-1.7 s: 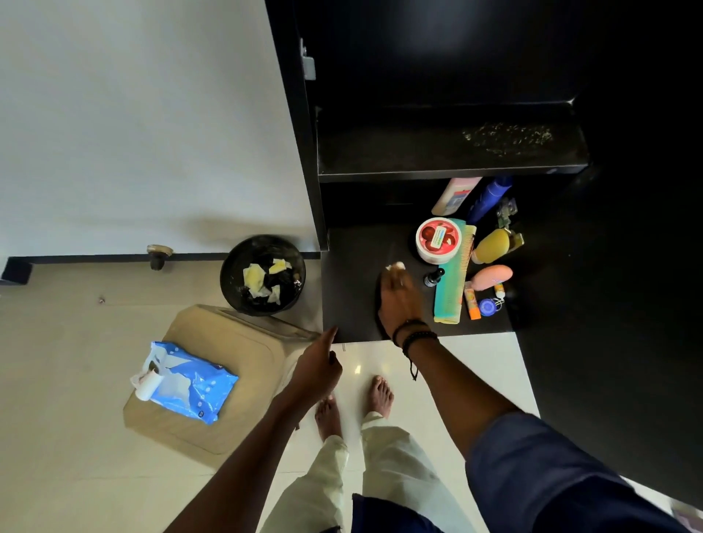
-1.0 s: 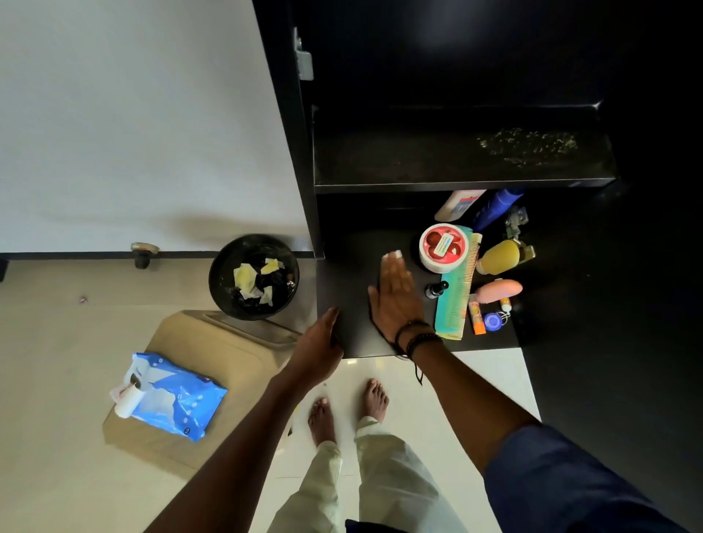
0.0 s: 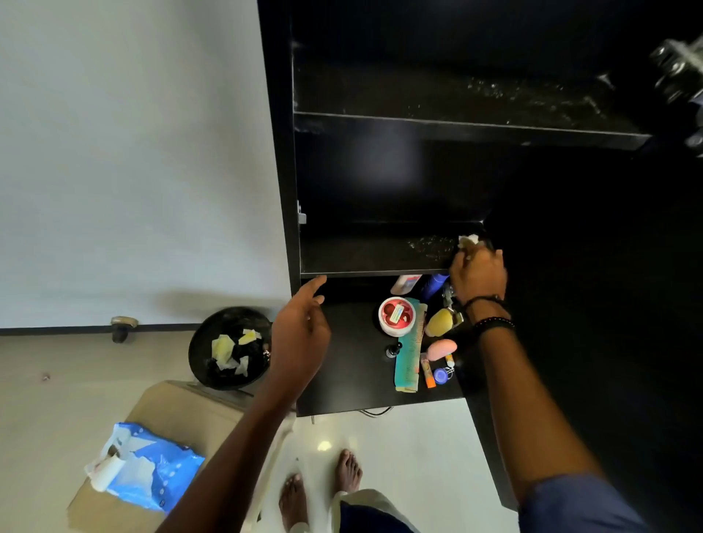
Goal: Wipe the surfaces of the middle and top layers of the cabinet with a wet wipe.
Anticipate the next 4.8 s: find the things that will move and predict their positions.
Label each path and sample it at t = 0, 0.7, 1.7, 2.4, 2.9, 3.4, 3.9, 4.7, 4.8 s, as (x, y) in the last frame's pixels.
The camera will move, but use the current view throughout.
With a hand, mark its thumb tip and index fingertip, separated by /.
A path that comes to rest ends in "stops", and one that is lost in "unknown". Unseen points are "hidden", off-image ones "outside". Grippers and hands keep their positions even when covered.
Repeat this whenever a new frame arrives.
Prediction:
yellow-stained wet wipe: (469, 241) (479, 227) (423, 235) (332, 57) (539, 43) hidden hidden hidden hidden
left hand: (311, 304)/(318, 276) (310, 281)/(329, 260) (355, 243)/(381, 218) (317, 33)/outside (349, 33)/(395, 5) (396, 111)/(438, 66) outside unknown
right hand: (466, 253)/(469, 243) (451, 247)/(463, 228) (450, 239)/(436, 209) (311, 130)/(295, 100) (473, 84)/(472, 79) (614, 118)/(623, 130) (430, 80)/(401, 58) unknown

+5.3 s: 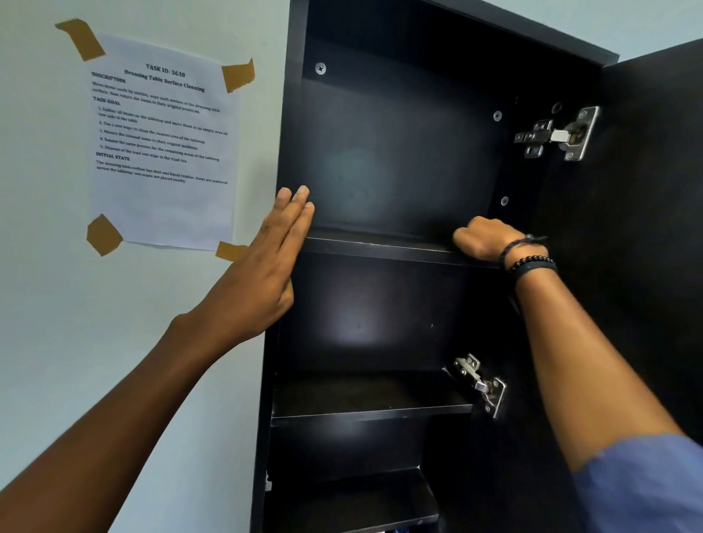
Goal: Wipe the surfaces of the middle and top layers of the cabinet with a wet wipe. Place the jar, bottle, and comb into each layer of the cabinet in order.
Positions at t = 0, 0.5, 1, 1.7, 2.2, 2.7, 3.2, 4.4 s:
yellow-stained wet wipe: hidden hidden hidden hidden (284, 366) outside outside hidden
left hand: (282, 260)/(310, 197) (267, 246)/(281, 181) (330, 257)/(344, 224) (287, 244)/(306, 202) (237, 373)/(241, 334) outside outside outside
right hand: (453, 237)/(460, 248) (304, 226)/(295, 243) (465, 243)/(478, 256) (307, 231)/(299, 248) (274, 381)/(274, 355) outside outside outside

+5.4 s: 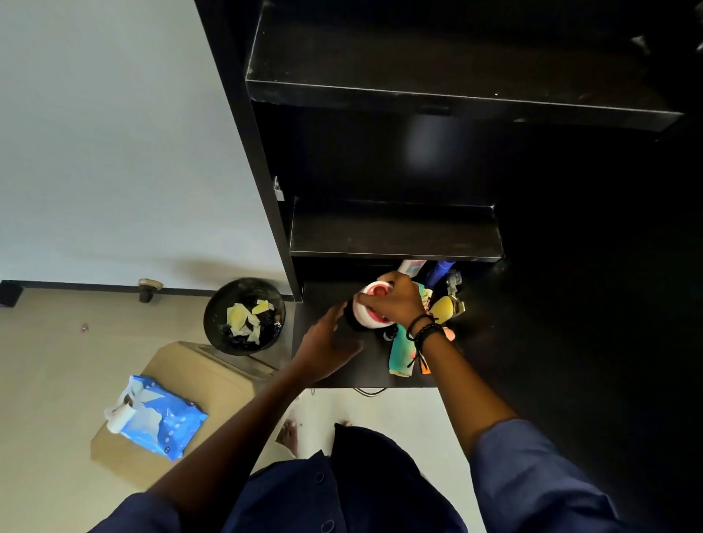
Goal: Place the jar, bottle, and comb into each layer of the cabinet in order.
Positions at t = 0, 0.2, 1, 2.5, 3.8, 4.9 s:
pink jar with white and red lid: (373, 306) (365, 326) (349, 307) hidden hidden hidden
left hand: (367, 347)/(349, 301) (378, 360)/(360, 304) (365, 339)/(344, 280) unknown
right hand: (356, 297)/(376, 285) (351, 317)/(365, 304) (389, 321)/(389, 317) unknown

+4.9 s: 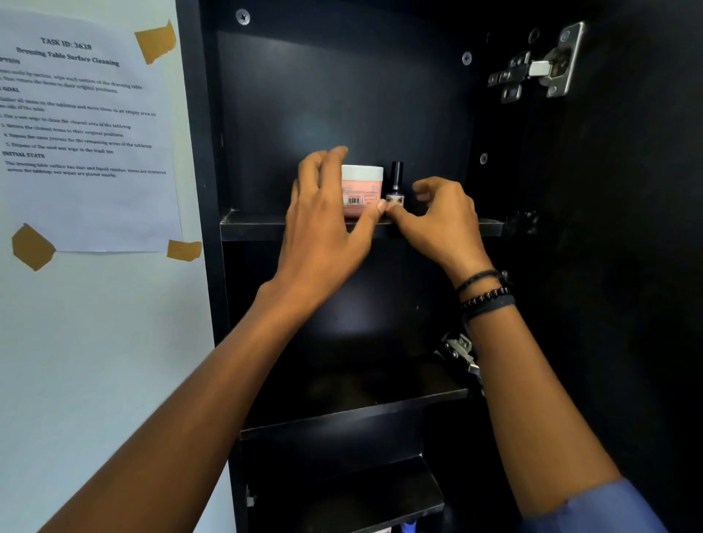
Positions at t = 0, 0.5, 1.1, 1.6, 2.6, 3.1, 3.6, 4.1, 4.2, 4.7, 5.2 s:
tall cream bottle with pink cap: outside outside outside outside outside (342, 463) (301, 339) (278, 349) (276, 346) (274, 352) (275, 365)
tall blue bottle: (409, 526) (409, 526) (409, 526) outside outside (374, 419) (329, 347) (300, 346) (297, 341) (294, 342) (300, 364)
left hand: (380, 201)/(344, 151) (381, 417)/(378, 371) outside outside outside (359, 429)/(334, 389) (307, 322)/(298, 307) (286, 358)/(253, 320) (285, 372)/(254, 336) (289, 384)/(256, 353) outside/(354, 511)
right hand: (390, 202)/(414, 187) (395, 386)/(420, 357) outside outside outside/(383, 530) (370, 419)/(377, 381) (330, 329)/(337, 299) (294, 359)/(306, 330) (291, 370)/(302, 340) (298, 377)/(310, 346) (378, 500)/(389, 480)

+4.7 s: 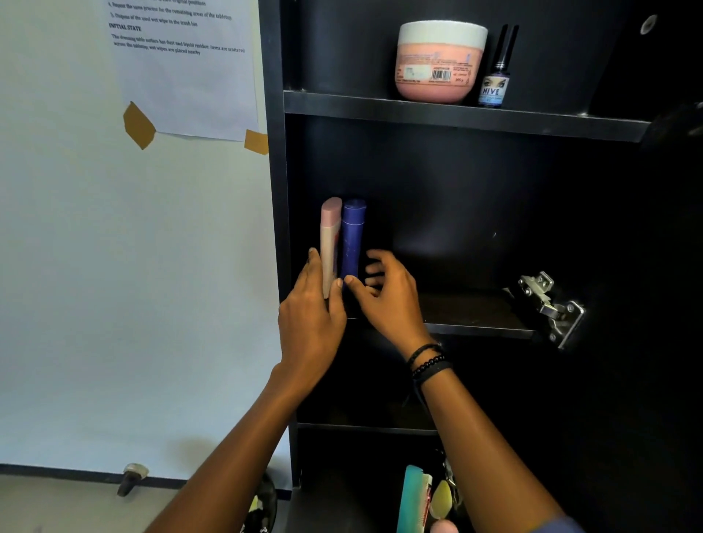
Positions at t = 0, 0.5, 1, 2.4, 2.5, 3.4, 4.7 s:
tall blue bottle: (351, 244) (355, 265) stops
pair of teal and cream combs: (414, 503) (414, 503) (412, 520) (390, 507) (388, 503) (401, 425) (405, 402)
left hand: (341, 281)/(313, 246) (386, 430)/(385, 405) outside/(382, 532) (375, 531)/(381, 521) (372, 520)/(379, 512) (361, 434)/(354, 428) (352, 392)/(354, 380)
right hand: (351, 278)/(367, 252) (410, 404)/(424, 390) outside outside/(388, 530) (394, 512)/(395, 503) (400, 423)/(402, 422) (407, 409)/(412, 415)

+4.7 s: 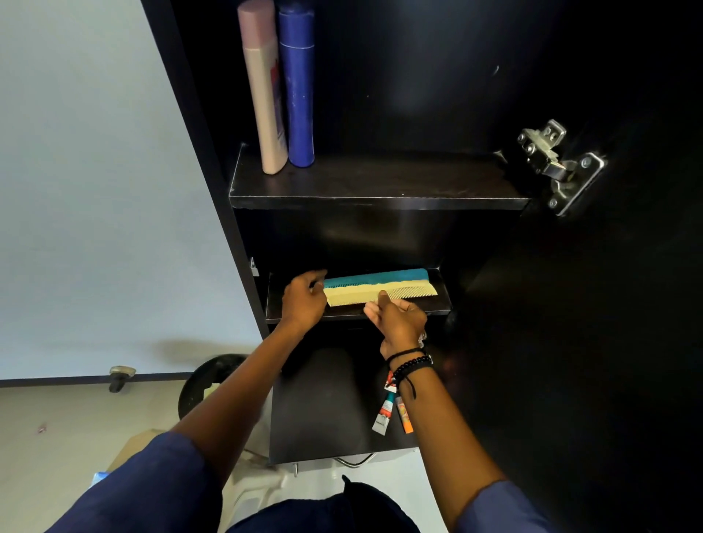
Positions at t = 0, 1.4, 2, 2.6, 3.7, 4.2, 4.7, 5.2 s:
small white tube with teal cap: (383, 415) (383, 415) (392, 405) (347, 348) (326, 310) (323, 298) (320, 292) (313, 294)
rounded peach bottle: (416, 390) (416, 390) (415, 390) (401, 358) (374, 213) (355, 121) (351, 113) (351, 113)
left hand: (321, 283)/(323, 271) (375, 401)/(373, 378) (393, 410)/(385, 398) (347, 354)/(344, 345) (314, 308)/(320, 294) (305, 308)/(309, 278) (306, 298)/(305, 274) (344, 333)/(343, 322)
right hand: (381, 294)/(385, 299) (404, 403)/(425, 392) (422, 397)/(423, 389) (400, 364)/(412, 350) (372, 218)/(392, 193) (352, 114)/(368, 92) (355, 146)/(388, 118) (400, 346)/(416, 334)

